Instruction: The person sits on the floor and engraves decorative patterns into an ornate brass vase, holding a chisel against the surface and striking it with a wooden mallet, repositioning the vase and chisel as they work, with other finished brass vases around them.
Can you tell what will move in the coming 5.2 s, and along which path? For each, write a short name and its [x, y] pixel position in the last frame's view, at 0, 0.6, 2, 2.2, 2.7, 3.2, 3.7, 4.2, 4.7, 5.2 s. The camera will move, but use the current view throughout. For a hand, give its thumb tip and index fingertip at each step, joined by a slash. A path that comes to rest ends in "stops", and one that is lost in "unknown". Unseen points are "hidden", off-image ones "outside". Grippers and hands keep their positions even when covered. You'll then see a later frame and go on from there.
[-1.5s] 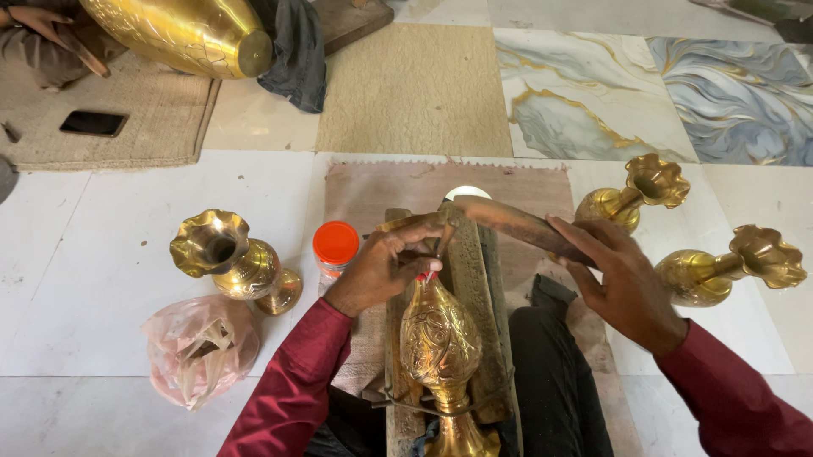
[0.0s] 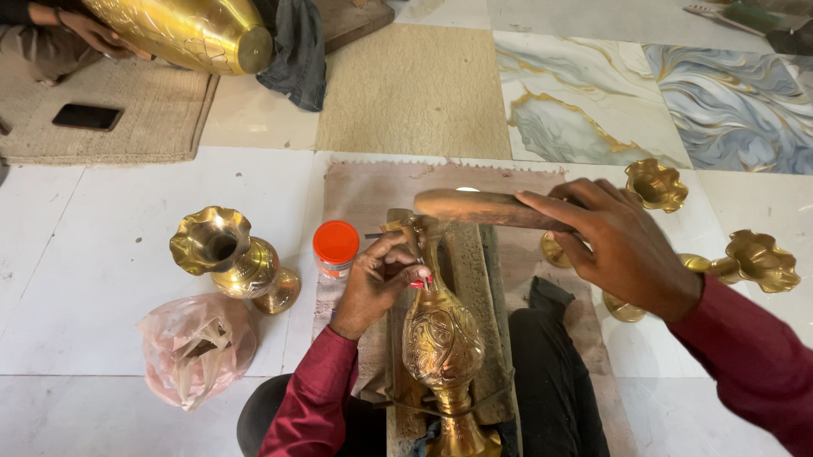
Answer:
wooden mallet stick: [495, 209] [473, 195] [489, 170] [488, 174] [485, 179] [503, 224] [465, 292] [465, 278] [470, 287] [459, 291]
small metal chisel: [415, 251] [417, 249] [418, 251] [419, 250] [418, 252] [375, 239] [365, 287] [358, 279] [363, 273] [360, 280]
left hand: [433, 264]/[422, 214] [434, 262]/[423, 216] [438, 265]/[439, 238] [435, 265]/[436, 232] [438, 264]/[439, 235] [395, 239]/[384, 211] [378, 286]/[359, 264] [373, 282]/[354, 259] [377, 278]/[359, 255] [372, 285]/[357, 266]
right hand: [556, 235]/[525, 192] [533, 214]/[499, 170] [536, 220]/[508, 169] [538, 216]/[513, 162] [546, 217]/[506, 177] [543, 266]/[534, 217] [446, 366]/[478, 321] [448, 342]/[455, 318] [458, 341]/[464, 320] [450, 361]/[460, 323]

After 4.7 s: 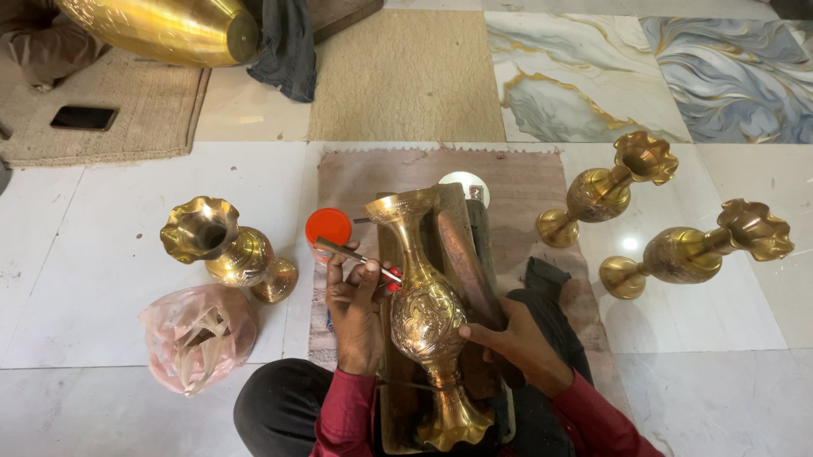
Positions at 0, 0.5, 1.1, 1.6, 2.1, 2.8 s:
wooden mallet stick: [467, 270] [457, 275] [496, 233] [516, 181] [488, 176] [500, 170]
small metal chisel: [358, 259] [356, 267] [413, 224] [416, 217] stops
left hand: [372, 263]/[355, 242] [368, 272]/[353, 253] [417, 245]/[409, 211] [421, 238]/[414, 203] stops
right hand: [455, 325]/[462, 304] [448, 344]/[459, 308] [527, 293]/[522, 253] [555, 227]/[545, 179] [545, 200]/[516, 154] [561, 198]/[534, 147]

